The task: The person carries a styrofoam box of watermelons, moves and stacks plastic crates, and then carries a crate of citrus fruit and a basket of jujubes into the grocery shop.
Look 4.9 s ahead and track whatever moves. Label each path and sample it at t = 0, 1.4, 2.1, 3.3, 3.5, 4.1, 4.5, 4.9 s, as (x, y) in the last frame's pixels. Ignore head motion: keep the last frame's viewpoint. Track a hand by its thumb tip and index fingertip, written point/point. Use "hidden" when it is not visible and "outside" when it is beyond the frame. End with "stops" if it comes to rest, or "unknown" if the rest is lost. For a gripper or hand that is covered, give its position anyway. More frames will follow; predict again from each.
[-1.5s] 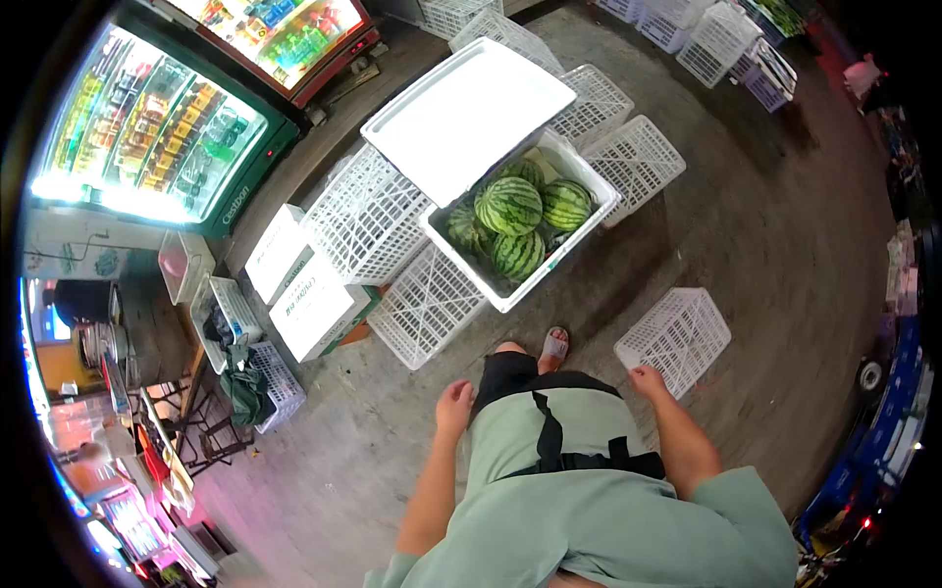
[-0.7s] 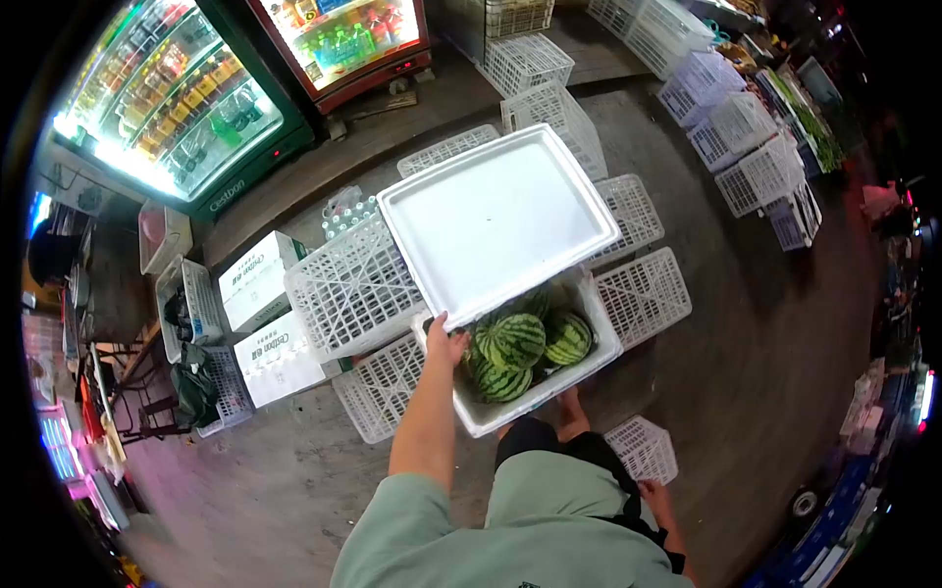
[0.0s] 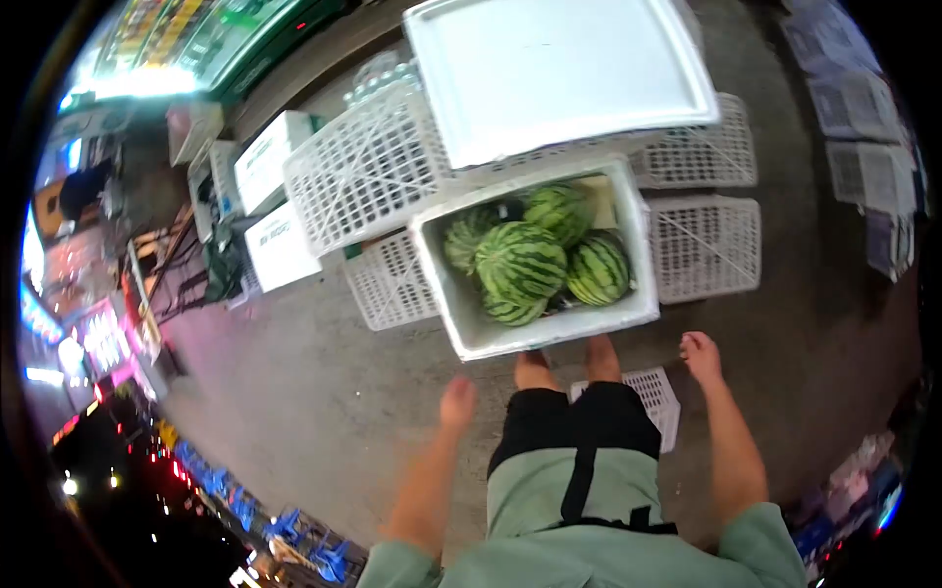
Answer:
styrofoam box of watermelons: (536, 259) (532, 261) (532, 270) (540, 285) (530, 275) (530, 255) (529, 264) (532, 264)
large striped watermelon: (520, 263) (524, 264) (523, 279) (546, 324) (551, 299) (552, 282) (552, 282) (547, 274)
left hand: (471, 387)/(463, 379) (473, 341)/(467, 346) (474, 358)/(469, 361) (485, 363)/(480, 363) (478, 349)/(472, 350) (473, 333)/(465, 333) (474, 332)/(466, 331) (475, 330)/(451, 326)
right hand: (687, 338)/(684, 338) (635, 279)/(644, 275) (638, 299)/(646, 295) (638, 313)/(646, 311) (632, 294)/(642, 294) (632, 280)/(643, 275) (633, 278)/(644, 277) (623, 275)/(641, 266)

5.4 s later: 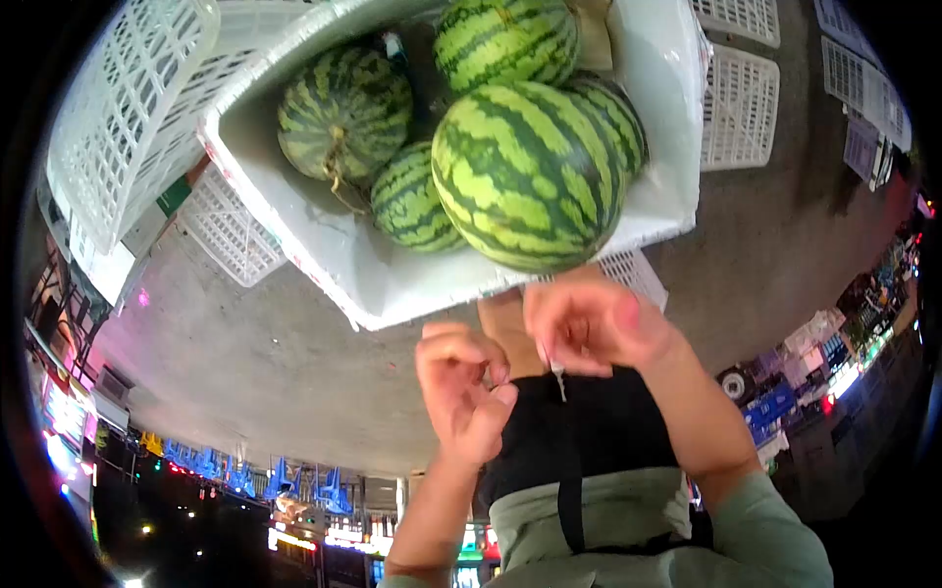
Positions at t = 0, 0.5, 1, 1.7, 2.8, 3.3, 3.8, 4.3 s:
styrofoam box of watermelons: (456, 147) (456, 147) (456, 147) (482, 117) (463, 106) stops
left hand: (499, 384)/(450, 353) (427, 306)/(462, 245) (501, 210)/(445, 165) (470, 325)/(451, 317) (723, 407)/(709, 385) (546, 392)/(526, 385) (641, 314)/(616, 292) (728, 313)/(718, 283)
right hand: (645, 342)/(555, 370) (684, 220)/(602, 207) (581, 236)/(629, 145) (632, 362)/(632, 331) (757, 315)/(761, 299) (789, 339)/(784, 327) (739, 391)/(733, 386) (680, 366)/(667, 367)

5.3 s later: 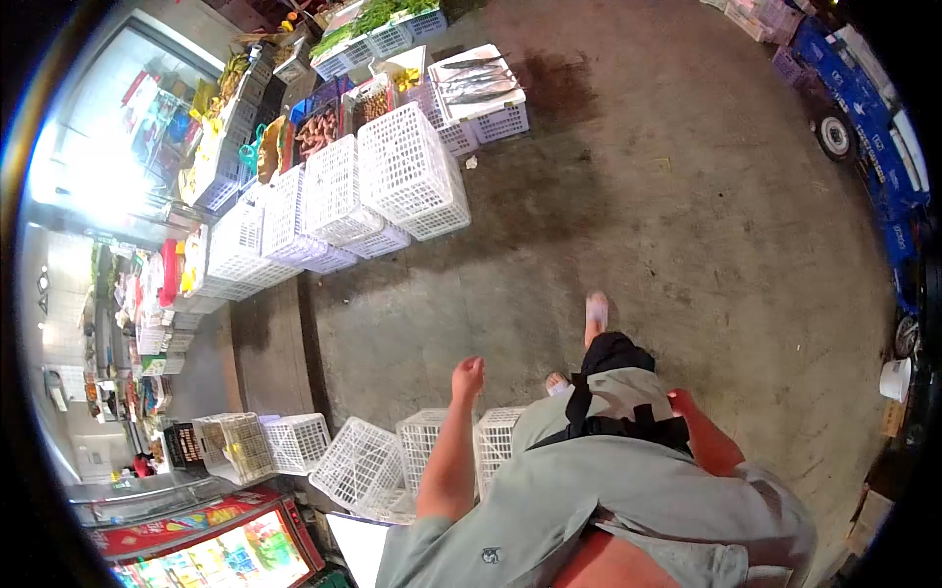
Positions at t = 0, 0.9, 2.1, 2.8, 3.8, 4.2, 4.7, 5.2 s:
white plastic crate: (405, 162) (405, 162) (396, 157) (385, 141) (449, 143) stops
white plastic crate: (439, 218) (439, 218) hidden hidden (453, 206) (439, 186) (517, 155) (548, 197)
left hand: (480, 359)/(480, 362) (441, 315)/(443, 316) (348, 266)/(352, 271) (349, 198)/(343, 196) (355, 196)/(343, 190) stops
right hand: (663, 397)/(662, 400) (534, 184)/(541, 188) (410, 161)/(426, 152) (412, 135)/(419, 135) (446, 195)/(466, 192) (408, 165)/(414, 164) (464, 110)/(461, 103) (477, 147)/(486, 144)

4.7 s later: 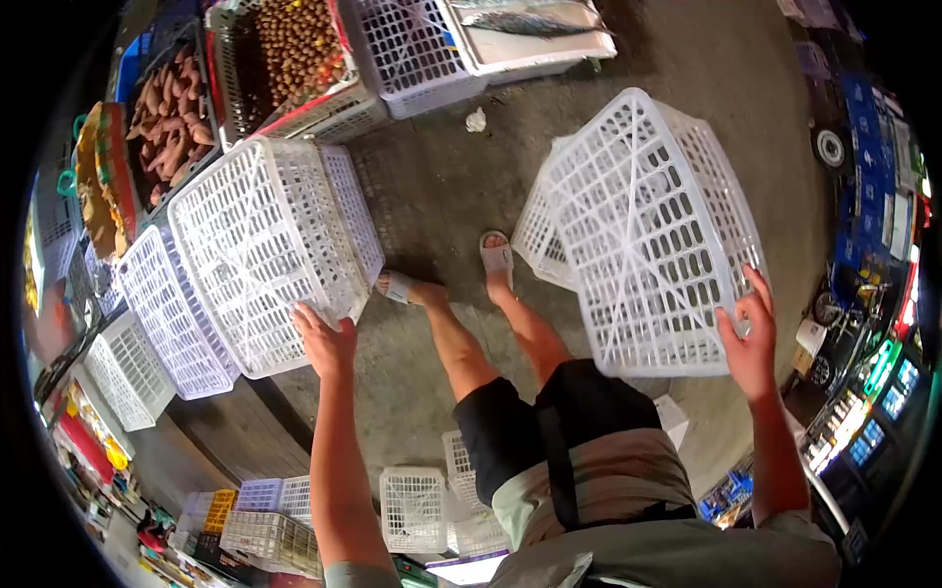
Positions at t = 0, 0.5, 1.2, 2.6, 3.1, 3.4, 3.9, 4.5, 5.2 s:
white plastic crate: (655, 238) (641, 258) (597, 216) (597, 216) (597, 216) (597, 216) (597, 216) (597, 216) hidden
dirty off-white plastic crate: (265, 253) (265, 252) (428, 210) (649, 221) stops
lavender plastic crate: (353, 209) (353, 209) (353, 209) (353, 209) (353, 209) (328, 225) (308, 255) (332, 241) (332, 241)
lavender plastic crate: (174, 316) (174, 316) (174, 316) (174, 316) (174, 316) (174, 316) (174, 316) (187, 307) (480, 285)
left hand: (343, 323)/(297, 304) (341, 322)/(294, 303) (497, 347)/(454, 307) (577, 346)/(558, 311) (212, 331)/(180, 330) (204, 327)/(173, 325) (203, 330)/(173, 325) (208, 339)/(191, 323) (356, 374)/(349, 337)
right hand: (728, 313)/(744, 322) (647, 273)/(653, 258) (457, 293)/(494, 219) (716, 304)/(712, 300) (467, 289)/(477, 265) (373, 265)/(395, 253) (327, 294)/(335, 290) (318, 396)/(325, 374) (492, 391)/(504, 382)

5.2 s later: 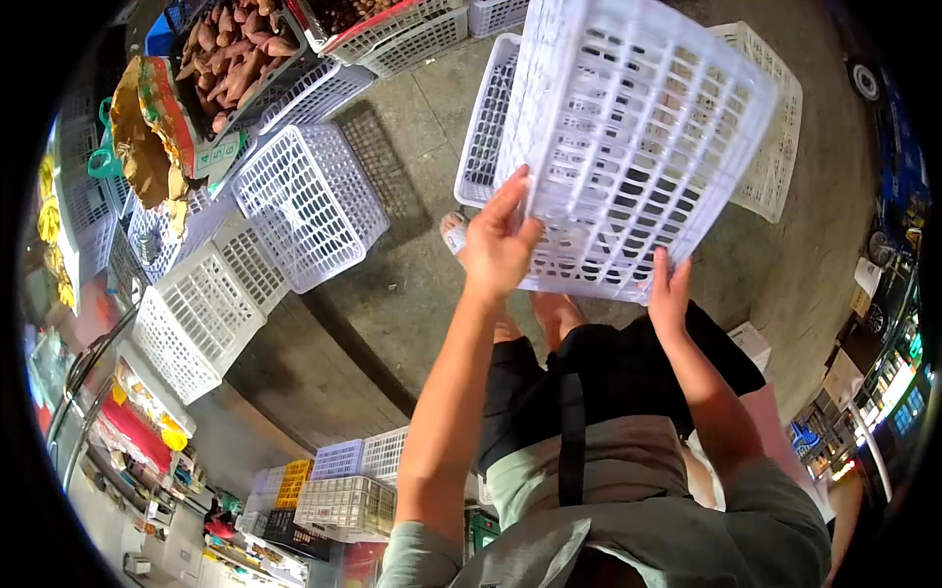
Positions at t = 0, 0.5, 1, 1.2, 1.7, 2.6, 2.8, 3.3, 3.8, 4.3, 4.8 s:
lavender plastic crate: (633, 147) (544, 182) (536, 168) (546, 108) (546, 108) (546, 108) (546, 108) hidden hidden hidden hidden
lavender plastic crate: (309, 203) (309, 203) (309, 203) (309, 203) (309, 203) (271, 260) (290, 263) (565, 92) (525, 124) (561, 125) (476, 149)
left hand: (538, 222)/(528, 178) (515, 230)/(494, 186) (363, 305)/(362, 298) (293, 341)/(285, 352) (194, 334)/(172, 342) (189, 336)/(172, 331) (196, 333)/(175, 341) (480, 389)/(469, 347) (422, 466)/(417, 463) (531, 477)/(525, 463) (452, 457)/(454, 446)
right hand: (661, 254)/(665, 249) (635, 240)/(639, 243) (604, 159)/(633, 151) (455, 211)/(453, 181) (362, 224)/(380, 200) (312, 250)/(319, 237) (411, 277)/(421, 254) (650, 190)/(654, 188) (480, 220)/(473, 181) (536, 180)/(493, 123) (491, 242)/(472, 191)

